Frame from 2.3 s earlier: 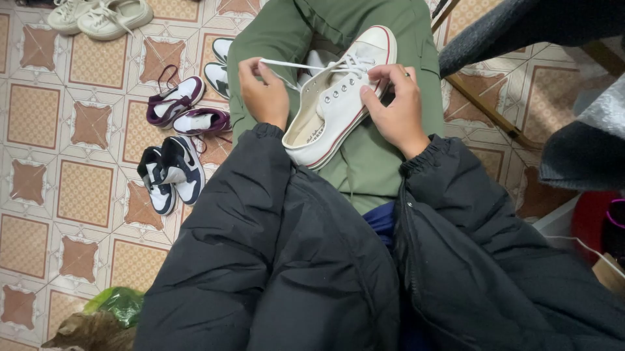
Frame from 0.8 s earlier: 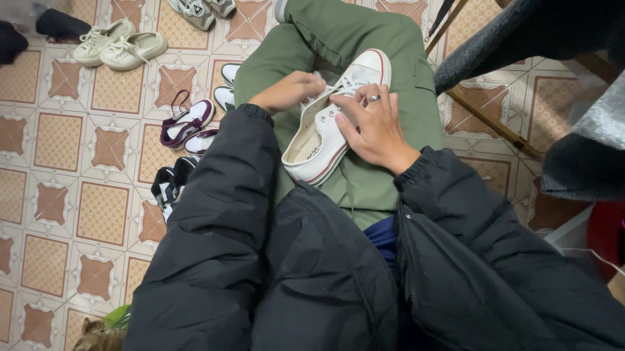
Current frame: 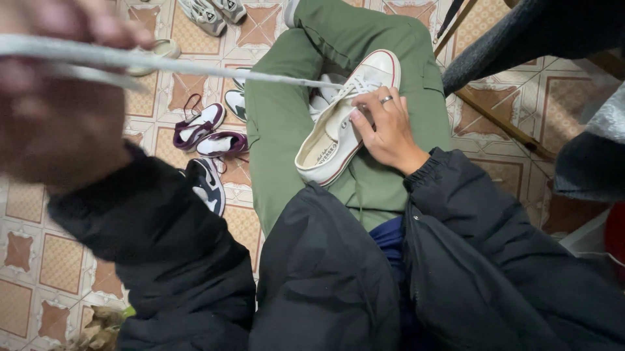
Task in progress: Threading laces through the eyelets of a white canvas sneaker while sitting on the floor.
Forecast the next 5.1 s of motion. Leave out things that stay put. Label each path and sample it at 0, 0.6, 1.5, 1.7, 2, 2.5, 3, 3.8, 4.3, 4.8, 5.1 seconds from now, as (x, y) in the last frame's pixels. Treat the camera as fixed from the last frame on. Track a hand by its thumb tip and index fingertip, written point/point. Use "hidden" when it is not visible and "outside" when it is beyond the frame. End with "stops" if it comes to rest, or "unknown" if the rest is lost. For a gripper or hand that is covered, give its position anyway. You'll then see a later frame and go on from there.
white canvas sneaker with red trim: (344, 121) (343, 121) (350, 125) (349, 125) (349, 124) (352, 121) (349, 119) (350, 121) (354, 122) (359, 119) (359, 118)
white shoelace: (234, 73) (269, 162) (356, 93) (357, 92) (361, 91) (364, 92) (357, 89) (359, 93) (360, 94) stops
left hand: (48, 67)/(86, 94) (8, 313)/(20, 316) (359, 101)/(357, 85) (360, 103)/(358, 92) (362, 103)/(363, 91) (359, 105)/(361, 108) (353, 82)/(358, 82) (346, 105)/(349, 104) (352, 109)/(357, 108) stops
right hand: (354, 114)/(353, 103) (356, 114)/(353, 105) (365, 107)/(359, 103) (366, 104)/(363, 105) (369, 103)/(366, 103) (386, 90)/(375, 89) (357, 109)/(353, 104) (354, 113)/(357, 104) (358, 113)/(361, 109) (372, 113)/(374, 104) (371, 112)/(372, 108)

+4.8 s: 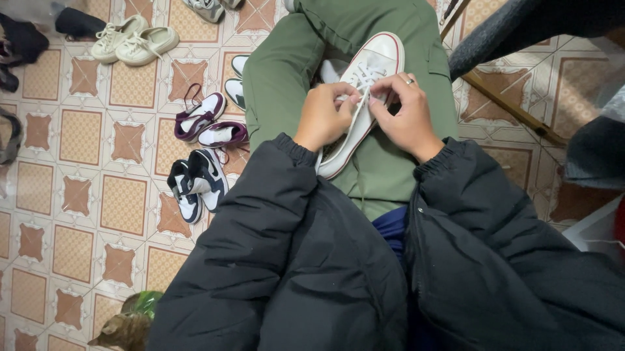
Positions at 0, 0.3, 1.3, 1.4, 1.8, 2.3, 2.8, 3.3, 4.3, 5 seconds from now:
white canvas sneaker with red trim: (357, 109) (358, 108) (349, 108) (349, 108) (349, 106) (345, 109) (344, 109) (344, 109) (340, 106) (341, 105)
white shoelace: (363, 84) (363, 82) (362, 89) (363, 92) (359, 90) (352, 89) (353, 90) (353, 91) (338, 85) (349, 90)
left hand: (352, 100)/(358, 99) (350, 97)/(354, 99) (338, 89)/(334, 111) (334, 92)/(331, 113) (297, 91)/(294, 112) (275, 70)/(273, 68) (270, 45)/(265, 43) (278, 32)/(272, 32) (300, 61)/(293, 57) (310, 65)/(307, 59)
right hand: (371, 102)/(372, 93) (370, 102)/(371, 97) (408, 93)/(408, 95) (415, 92)/(416, 95) (432, 86)/(434, 90) (462, 86)/(463, 83) (472, 85)/(474, 85) (495, 87)/(496, 86) (369, 91)/(374, 92) (415, 110)/(416, 120)

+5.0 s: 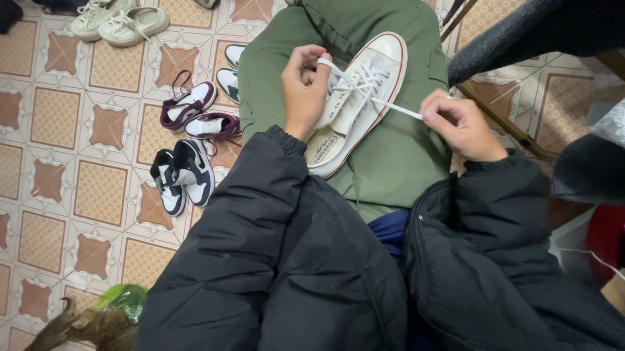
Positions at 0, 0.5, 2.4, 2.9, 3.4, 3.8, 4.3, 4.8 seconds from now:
white shoelace: (363, 91) (378, 100) hidden (394, 117) (375, 92) (372, 93) (370, 91) (359, 90)
left hand: (327, 61)/(324, 54) (348, 84)/(353, 74) (341, 106)/(342, 105) (347, 111)/(353, 108) (345, 114)/(347, 104) (346, 114)/(347, 103) (347, 109)/(352, 104) (327, 94)/(332, 90)
right hand: (426, 117)/(426, 126) (493, 130)/(491, 143) unknown

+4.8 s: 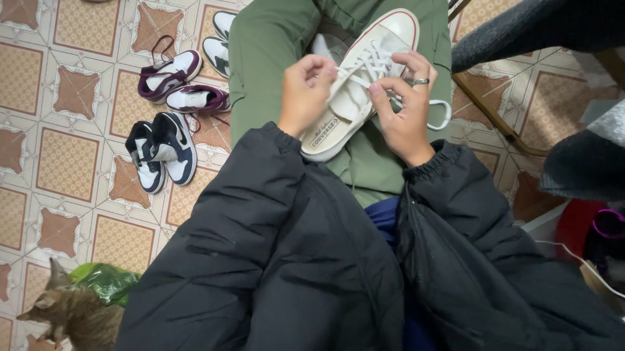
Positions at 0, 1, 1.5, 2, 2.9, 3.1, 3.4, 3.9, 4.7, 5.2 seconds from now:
white shoelace: (365, 70) (350, 64) (361, 64) (358, 64) (360, 63) (359, 64) (355, 64) (357, 62) (351, 60) (338, 56)
left hand: (330, 72)/(336, 69) (267, 61)/(271, 57) (332, 77)/(337, 62) (311, 58)/(311, 48) (329, 71)/(334, 55) (328, 69)/(330, 64) (301, 56)/(302, 53) (322, 68)/(322, 40) (302, 56)/(302, 48) (280, 52)/(282, 55)
right hand: (371, 87)/(372, 91) (390, 85)/(394, 72) (395, 83)/(398, 73) (394, 82)/(397, 76) (394, 85)/(396, 76) (393, 85)/(395, 77) (390, 85)/(393, 77) (385, 84)/(390, 74) (377, 87)/(381, 81) (376, 87)/(380, 83)

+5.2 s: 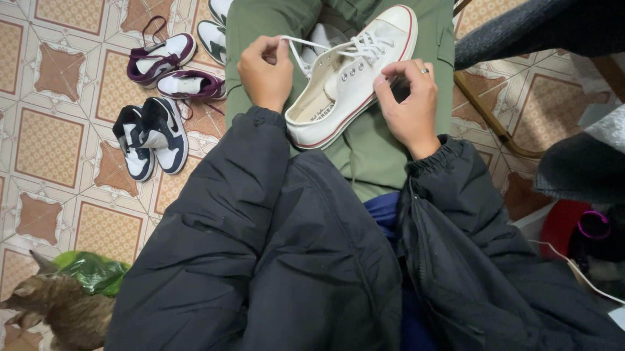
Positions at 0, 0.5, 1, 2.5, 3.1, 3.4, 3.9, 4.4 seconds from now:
white canvas sneaker with red trim: (352, 81) (353, 79) (354, 81) (360, 85) stops
white shoelace: (342, 49) (328, 47) (356, 52) (340, 16) (295, 89) (306, 80) (350, 71) (366, 65)
left hand: (282, 42)/(284, 46) (263, 36)/(264, 31) (333, 49)/(344, 45) outside (61, 107)/(88, 61) (105, 106)/(131, 20) (41, 104)/outside (333, 40)/(342, 52)
right hand: (381, 81)/(385, 77) (381, 82)/(385, 77) (382, 86)/(387, 81) (387, 90)/(391, 86) (378, 97)/(374, 74) (371, 101)/(357, 72) (374, 99)/(360, 79) (377, 99)/(367, 82)

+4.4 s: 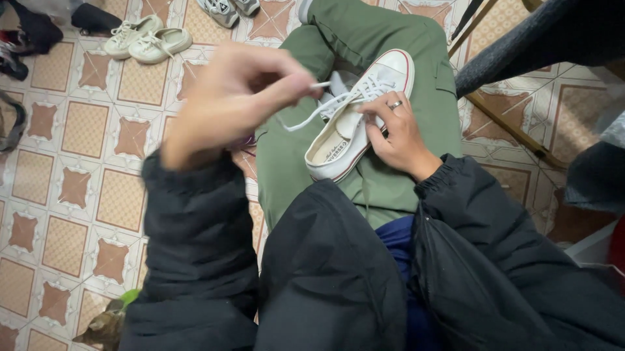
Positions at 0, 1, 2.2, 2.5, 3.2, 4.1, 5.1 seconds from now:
white shoelace: (334, 101) (371, 91) (365, 97) (356, 94) (344, 95) stops
left hand: (304, 87)/(315, 94) (366, 107)/(361, 112) (325, 66)/(331, 78) (308, 73)/(317, 77) (305, 93)/(305, 90) (300, 92)/(300, 88) (296, 90)/(296, 86)
right hand: (371, 125)/(359, 111) (378, 117)/(365, 108) (422, 91)/(426, 89) (424, 88)/(427, 87) (374, 103)/(367, 109) (404, 110)/(391, 122) (365, 118)/(364, 127)

